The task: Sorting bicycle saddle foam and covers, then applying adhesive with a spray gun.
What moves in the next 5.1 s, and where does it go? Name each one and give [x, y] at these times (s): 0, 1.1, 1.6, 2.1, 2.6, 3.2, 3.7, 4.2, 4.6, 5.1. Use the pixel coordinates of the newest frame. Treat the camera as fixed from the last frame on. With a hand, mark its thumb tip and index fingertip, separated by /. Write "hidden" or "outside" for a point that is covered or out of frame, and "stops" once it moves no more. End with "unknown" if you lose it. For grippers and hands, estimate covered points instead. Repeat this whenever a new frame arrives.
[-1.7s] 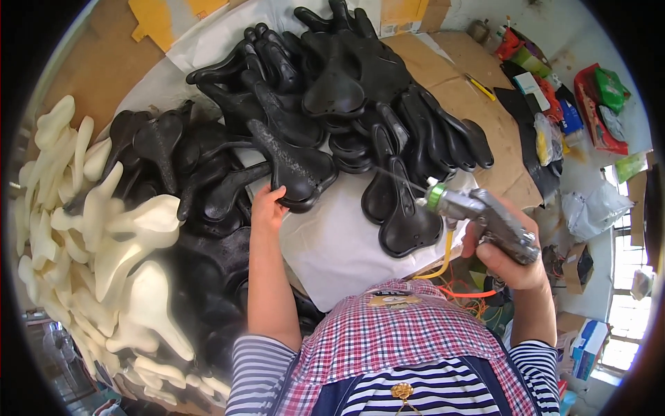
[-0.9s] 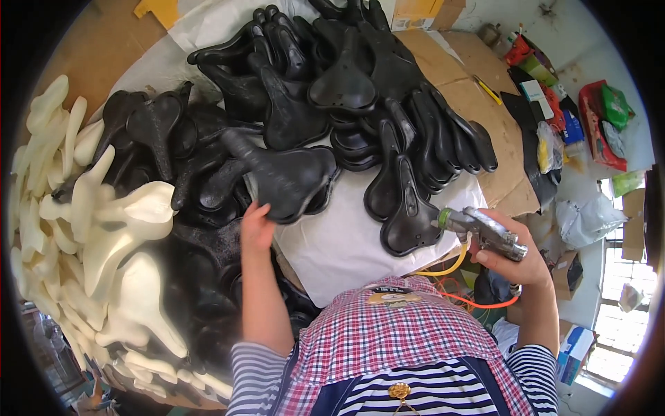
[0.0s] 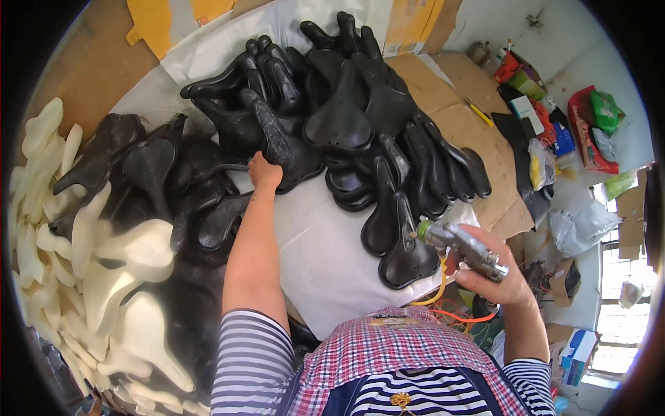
metal spray gun with green nozzle: [460, 245] [422, 216] [405, 204] [407, 212] [429, 258] [467, 274] [443, 245] [431, 259] [455, 199] [436, 227]
black saddle shells: [286, 151] [191, 125] [82, 169] hidden hidden hidden hidden hidden hidden hidden
black saddle shells: [221, 94] [221, 94] [223, 86] [223, 119] [296, 210] [297, 220] [238, 184] [289, 146] [103, 142] hidden
black saddle shells: hidden hidden hidden hidden [277, 137] [277, 137] [277, 137] [277, 137] [277, 137] [288, 151]
left hand: [271, 165]/[259, 153] [211, 156]/[200, 148] [209, 81]/[200, 81] [198, 93]/[190, 90] [273, 210]/[263, 198] [280, 227]/[277, 216] [222, 197]/[220, 185] [259, 167]/[253, 154] [121, 149]/[114, 150] [267, 147]/[267, 142]
right hand: [457, 276]/[452, 231] [421, 248]/[417, 203] [405, 229]/[396, 190] [406, 241]/[396, 197] [427, 290]/[420, 243] [460, 307]/[458, 258] [435, 278]/[431, 234] [427, 287]/[421, 245] [449, 229]/[448, 189] [432, 255]/[430, 213]

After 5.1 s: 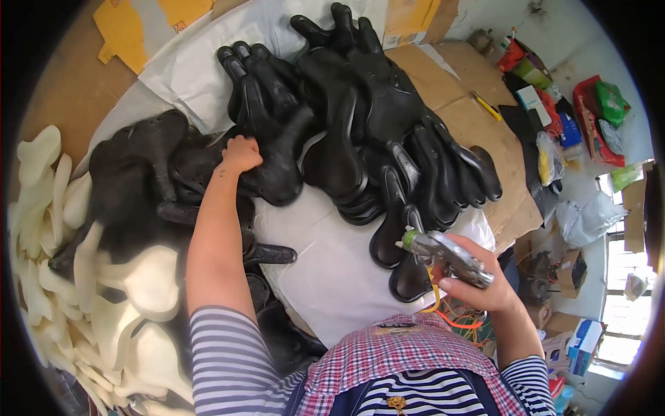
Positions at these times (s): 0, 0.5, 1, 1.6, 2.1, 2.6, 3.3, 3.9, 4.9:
metal spray gun with green nozzle: [447, 255] [421, 252] [431, 237] [440, 248] [463, 271] [485, 267] [455, 228] [469, 273] [534, 334]
black saddle shells: [275, 166] [277, 188] [237, 119] [84, 116] [67, 148] hidden hidden hidden hidden
black saddle shells: [335, 158] [335, 158] [335, 158] [335, 158] [333, 196] [296, 199] [272, 110] [59, 162] [47, 304]
left hand: [253, 161]/[252, 155] [244, 179]/[247, 169] [205, 138]/[209, 119] [105, 158]/[104, 155] [310, 185]/[306, 176] [264, 187]/[263, 176] [247, 114]/[245, 108] [81, 191]/[91, 177] [373, 278]/[368, 263]
right hand: [443, 285]/[440, 238] [418, 282]/[412, 238] [429, 268]/[426, 221] [435, 278]/[430, 233] [455, 301]/[454, 259] [473, 299]/[476, 247] [452, 255]/[451, 212] [464, 299]/[465, 256] [529, 350]/[531, 324]

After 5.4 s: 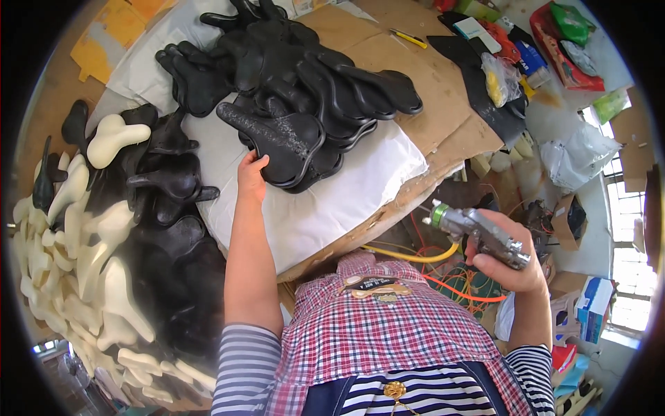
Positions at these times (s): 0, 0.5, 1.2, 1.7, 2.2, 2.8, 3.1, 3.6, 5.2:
metal spray gun with green nozzle: [481, 232] [548, 163] [556, 126] [531, 102] [534, 108] [493, 121] [482, 127] [510, 126] [468, 114]
stack of black saddle shells: [281, 144] [288, 158] [412, 83] [374, 78] [407, 86] [288, 161] [170, 241] [204, 222] hidden
stack of black saddle shells: hidden hidden hidden hidden hidden [347, 110] [347, 110] [347, 110] [85, 144]
left hand: [269, 156]/[267, 146] [282, 187]/[275, 174] [391, 97]/[383, 94] [326, 123]/[307, 110] [367, 112]/[357, 104] [262, 203]/[253, 189] [183, 245]/[177, 249] [379, 149]/[370, 149] [78, 177]/[82, 166]
right hand: [481, 265]/[476, 213] [544, 184]/[541, 158] [560, 142]/[547, 120] [538, 121]/[521, 97] [537, 121]/[523, 103] [500, 136]/[483, 119] [489, 146]/[470, 122] [514, 143]/[497, 120] [478, 136]/[456, 112]

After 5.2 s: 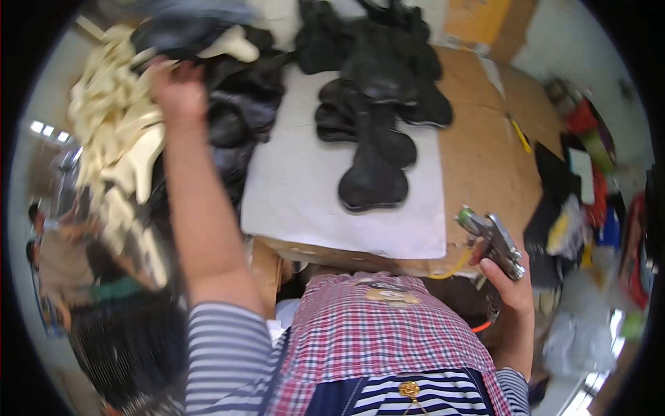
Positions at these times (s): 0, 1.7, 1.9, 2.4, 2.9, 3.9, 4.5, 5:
metal spray gun with green nozzle: [492, 238] [551, 194] [540, 213] [547, 207] [562, 202] [535, 212] [516, 157] [522, 153]
stack of black saddle shells: [192, 31] [164, 26] [164, 26] [164, 26] [164, 26] [164, 26] hidden hidden
stack of black saddle shells: [372, 177] [369, 129] [365, 91] [387, 83] [414, 116] [441, 100] outside outside
left hand: [163, 63]/[172, 55] [345, 148]/[340, 130] [337, 109]/[337, 92] [371, 89]/[371, 80] [391, 130]/[396, 114] [429, 102]/[417, 87] [346, 46]/[346, 46] [392, 45]/[389, 42]
right hand: [483, 265]/[486, 228] [545, 211]/[549, 178] [531, 232]/[536, 198] [539, 220]/[545, 192] [559, 226]/[559, 189] [529, 228]/[529, 201] [511, 177]/[511, 148] [518, 172]/[521, 145]

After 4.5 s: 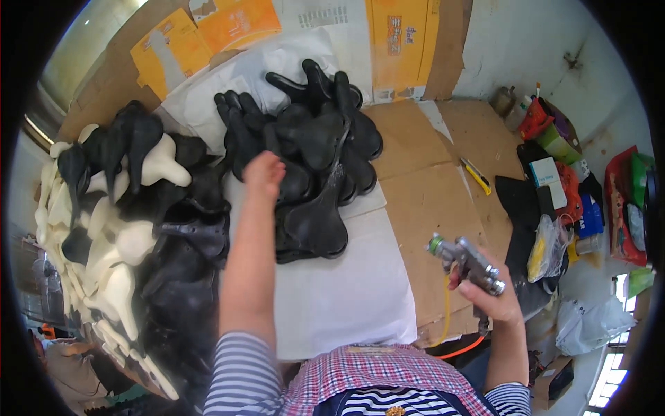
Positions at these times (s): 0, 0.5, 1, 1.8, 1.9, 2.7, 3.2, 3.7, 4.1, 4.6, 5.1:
metal spray gun with green nozzle: [467, 261] [473, 257] [483, 316] [439, 390] [426, 392] [374, 326] [382, 308] [365, 332] [368, 340] [375, 358] [383, 370]
stack of black saddle shells: [317, 137] [314, 128] [313, 226] [310, 233] [317, 241] [242, 188] [157, 214] [107, 216] hidden hidden hidden
stack of black saddle shells: hidden hidden hidden [225, 241] [225, 241] [225, 241] [225, 241] [225, 241] [239, 256] [206, 252] [265, 239]
left hand: [263, 154]/[264, 153] [310, 134]/[307, 130] [284, 215]/[286, 203] [306, 218]/[305, 206] [314, 231]/[314, 216] [248, 190]/[251, 178] [167, 224]/[162, 204] [243, 197]/[242, 195] [268, 244]/[270, 231] [212, 247]/[214, 230] [262, 233]/[266, 223]
right hand: [463, 291]/[460, 248] [469, 287]/[471, 243] [468, 353]/[475, 299] [418, 412]/[435, 372] [411, 415]/[432, 370] [357, 357]/[372, 309] [358, 337]/[376, 294] [349, 361]/[364, 315] [351, 367]/[364, 329] [360, 384]/[369, 346] [365, 399]/[380, 353]

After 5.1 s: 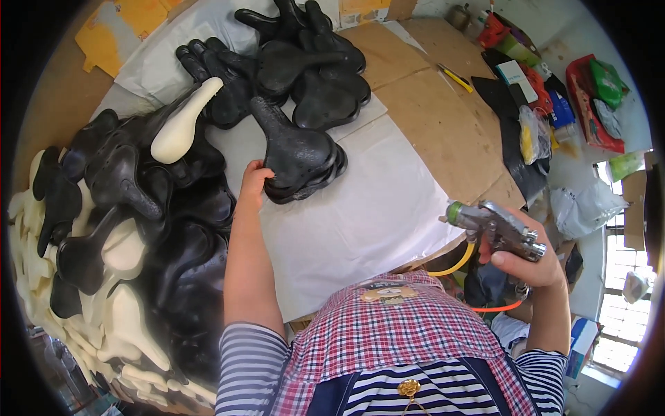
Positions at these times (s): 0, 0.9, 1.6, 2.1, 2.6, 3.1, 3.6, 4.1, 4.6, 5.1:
metal spray gun with green nozzle: [497, 227] [494, 221] [519, 116] [500, 113] [459, 123] [430, 129] [394, 132] [384, 130] [370, 128] [393, 118]
stack of black saddle shells: [298, 154] [272, 157] [271, 167] [262, 79] [178, 73] [37, 168] hidden hidden hidden hidden
cream saddle foam pad: [182, 125] [182, 125] [182, 125] [182, 125] [180, 126] [179, 127] [187, 153] [119, 111] hidden hidden
left hand: [268, 172]/[267, 162] [258, 180]/[258, 164] [266, 198]/[263, 178] [266, 103]/[265, 96] [156, 106]/[148, 96] [180, 108]/[169, 104] [228, 122]/[223, 104] [76, 146]/[63, 136] unknown
right hand: [494, 264]/[484, 214] [494, 254]/[482, 207] [515, 142]/[502, 99] [501, 134]/[491, 102] [462, 143]/[448, 116] [437, 152]/[420, 121] [402, 152]/[387, 131] [395, 142]/[385, 137] [380, 149]/[360, 131] [401, 141]/[384, 115]

